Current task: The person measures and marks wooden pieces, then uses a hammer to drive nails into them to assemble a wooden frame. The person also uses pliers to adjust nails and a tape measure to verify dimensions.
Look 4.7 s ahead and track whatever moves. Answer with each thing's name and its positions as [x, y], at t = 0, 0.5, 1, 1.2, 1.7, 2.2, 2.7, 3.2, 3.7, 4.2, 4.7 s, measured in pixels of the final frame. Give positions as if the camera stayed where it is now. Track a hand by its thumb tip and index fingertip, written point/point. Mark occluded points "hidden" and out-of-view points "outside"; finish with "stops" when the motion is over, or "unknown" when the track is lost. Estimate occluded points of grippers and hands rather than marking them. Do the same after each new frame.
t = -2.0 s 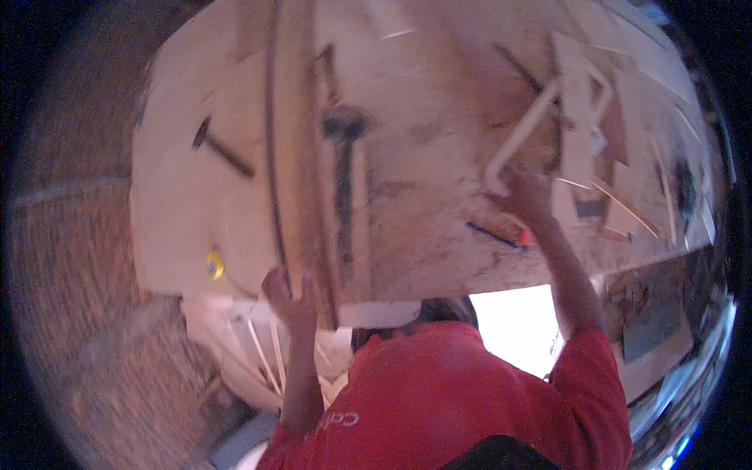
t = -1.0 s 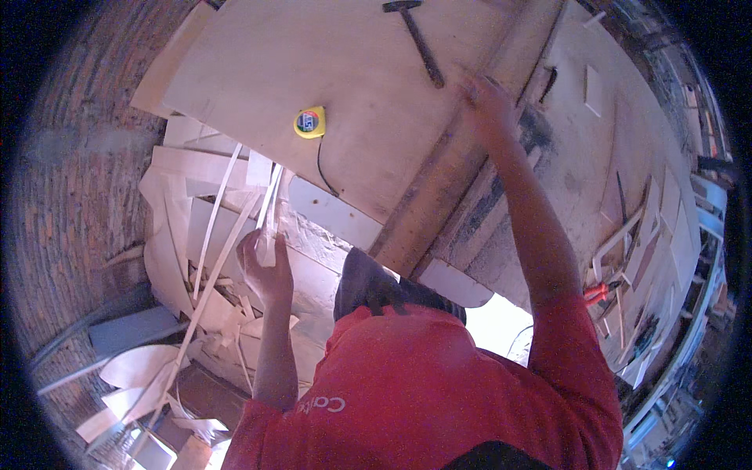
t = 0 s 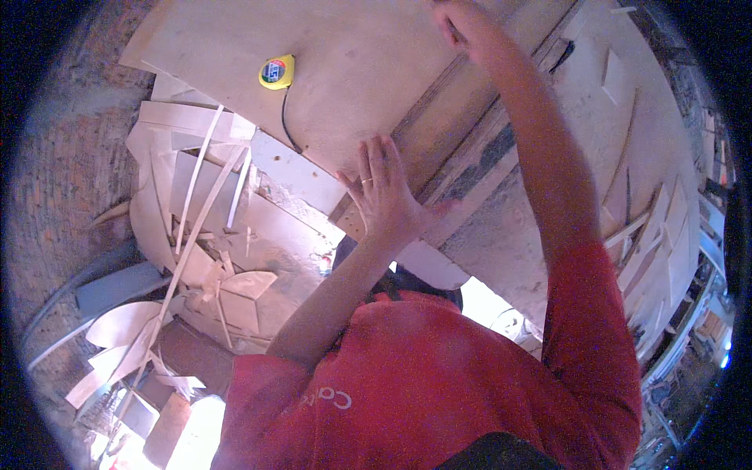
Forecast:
hammer: [450, 26] [463, 169] [461, 167] [443, 173] [457, 159] [564, 24] [568, 10] [549, 14] outside stops
pale wooden plank with knots: [644, 244] [644, 244] [644, 244] [644, 244] [644, 244] [644, 244] [644, 244] [644, 244] [644, 244] [644, 244] [651, 231]
long wooden guide fence board: [452, 117] [468, 103] [466, 101] [466, 101] [490, 66] [502, 52] [499, 54] [504, 53] [513, 50] [511, 45] [490, 73]
left hand: [449, 202]/[383, 136] [436, 186]/[373, 136] [435, 185]/[375, 134] [435, 185]/[374, 135] [431, 183]/[371, 136] [483, 129]/[436, 73] [481, 131]/[437, 76] [481, 132]/[438, 74] [477, 125]/[436, 66] [456, 106]/[421, 54] [441, 142]/[415, 97]
right hand: [436, 24]/[436, 21] [480, 202]/[483, 176] [479, 205]/[483, 179] [470, 204]/[472, 178] [478, 191]/[483, 163] [549, 52]/[568, 42] [549, 35]/[568, 24] [538, 41]/[551, 25] [525, 123]/[535, 112] [572, 309]/[578, 314] [614, 248]/[635, 253]

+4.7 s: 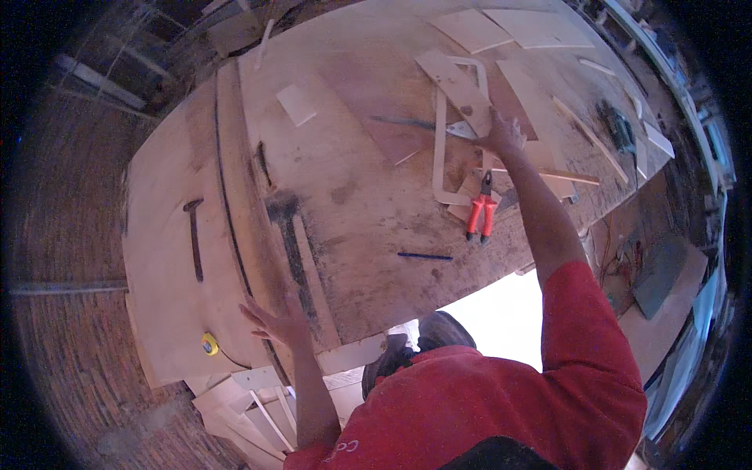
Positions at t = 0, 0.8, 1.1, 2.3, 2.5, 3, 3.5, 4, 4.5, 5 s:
pale wooden plank with knots: [456, 92] [347, 236] [342, 223] stops
small flat rectangular wood piece: [296, 105] [296, 105] [296, 105] [296, 105] [298, 100] [356, 113] stops
black power cord with plug: hidden hidden hidden hidden hidden hidden hidden hidden [501, 273] [511, 313]
left hand: [287, 293]/[249, 296] [272, 337]/[246, 331] [268, 346]/[246, 342] [326, 382]/[301, 383] [333, 391]/[309, 393] [318, 370]/[293, 367] [313, 344]/[284, 327] [314, 340]/[288, 322] [325, 336]/[311, 318] [333, 330]/[323, 314]
right hand: [475, 143]/[494, 110] [432, 229]/[404, 201] [416, 212]/[390, 184] [321, 118]/[326, 98] [306, 122]/[316, 103] [423, 169]/[426, 153] [503, 324]/[505, 321] [484, 278]/[487, 267] [495, 287]/[492, 286] [503, 358]/[502, 362]

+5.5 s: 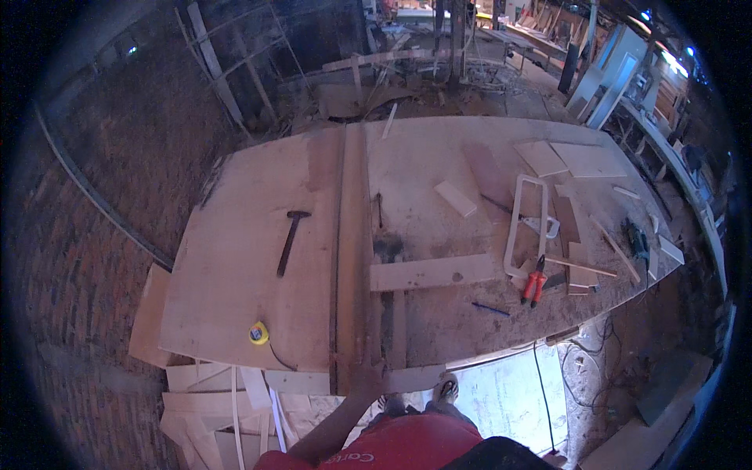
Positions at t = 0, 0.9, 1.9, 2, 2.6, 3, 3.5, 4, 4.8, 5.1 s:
black power cord with plug: [545, 399] [523, 427] [533, 378] [535, 379] [528, 377] [532, 377] [533, 371] stops
left hand: [387, 372]/[384, 362] [410, 360]/[404, 346] [399, 383]/[390, 384] [398, 398]/[394, 385] [382, 403]/[378, 399] [370, 430]/[362, 429] [374, 430]/[367, 433] [367, 382]/[362, 380] [330, 366]/[323, 359] [349, 347]/[341, 339]
right hand: [547, 438]/[550, 437] [579, 438]/[580, 436] [540, 353]/[537, 353] [541, 356]/[538, 355] [539, 353]/[536, 353] [540, 353]/[537, 354] [545, 351]/[542, 350] [577, 341]/[580, 340] [457, 217]/[467, 209] [504, 220]/[519, 217]

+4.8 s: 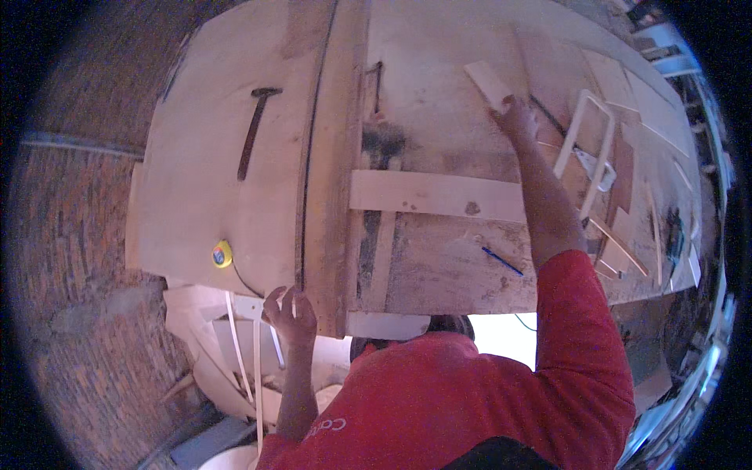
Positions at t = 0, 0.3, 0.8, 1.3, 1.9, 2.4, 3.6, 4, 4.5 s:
pale wooden plank with knots: [441, 194] [441, 194] [435, 190] [438, 157] [437, 137] [436, 122] [438, 107] [437, 101] [434, 97]
left hand: [301, 295]/[293, 287] [323, 274]/[314, 265] [352, 216]/[346, 198] [361, 183]/[355, 166] [355, 152]/[355, 142] [357, 135]/[359, 126] [360, 118]/[359, 115] [359, 110]/[358, 109] [361, 114]/[356, 101]
right hand: [491, 110]/[507, 102] [552, 137]/[571, 140] [439, 213]/[447, 180] [438, 180]/[445, 146] [436, 160]/[445, 128] [436, 145]/[446, 114] [437, 130]/[445, 100] [435, 124]/[444, 94] [435, 122]/[435, 89]

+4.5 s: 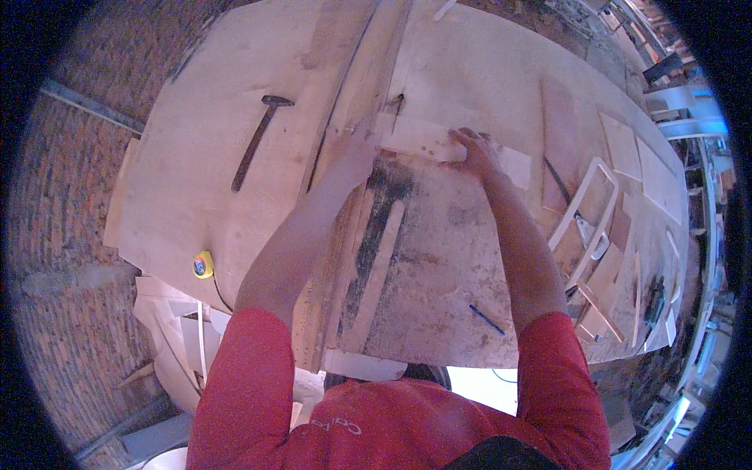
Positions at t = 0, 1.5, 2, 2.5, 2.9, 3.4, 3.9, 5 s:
pale wooden plank with knots: [449, 143] [448, 196] [442, 196] [443, 187] [445, 173] [445, 164] [447, 160] [452, 175]
left hand: [370, 146]/[368, 131] [352, 197]/[348, 176] [357, 197]/[357, 181] [356, 185]/[356, 181] [361, 172]/[361, 166] [362, 158]/[364, 153] [364, 151]/[365, 148] [362, 151]/[363, 148]
right hand: [443, 167]/[449, 132] [451, 212]/[441, 196] [446, 223]/[446, 190] [449, 213]/[444, 180] [451, 197]/[445, 168] [451, 188]/[447, 158] [451, 184]/[448, 155] [450, 199]/[445, 166]

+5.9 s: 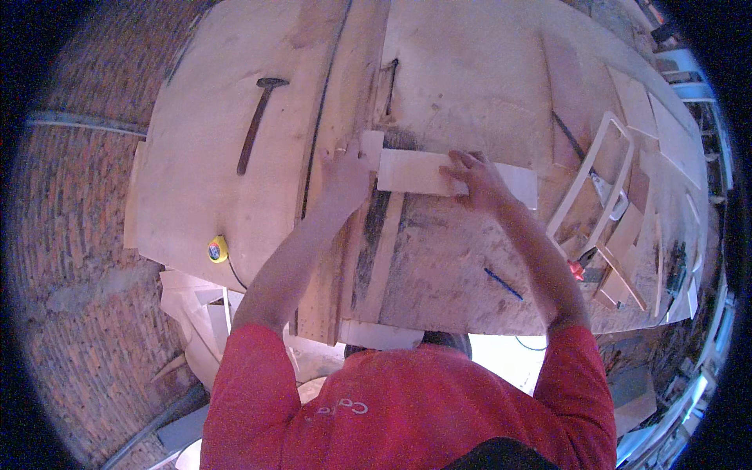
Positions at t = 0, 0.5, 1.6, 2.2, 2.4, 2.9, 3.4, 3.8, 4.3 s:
pale wooden plank with knots: [456, 177] [472, 180] [440, 153] [442, 145] [442, 139] [442, 127] [444, 118] [445, 109] [445, 105]
small wooden offcut block: [371, 149] [373, 167] [260, 172] stops
left hand: [361, 171]/[359, 159] [379, 182]/[359, 166] [341, 174]/[333, 159] [360, 153]/[361, 142] [357, 147]/[363, 138] [361, 132]/[366, 121] [367, 125]/[368, 119] [369, 115]/[370, 110] [369, 110]/[370, 106]
right hand: [456, 200]/[441, 168] [485, 216]/[479, 173] [436, 177]/[436, 145] [435, 168]/[436, 136] [435, 162]/[436, 131] [436, 150]/[437, 119] [439, 141]/[441, 111] [441, 132]/[442, 102] [442, 128]/[442, 97]

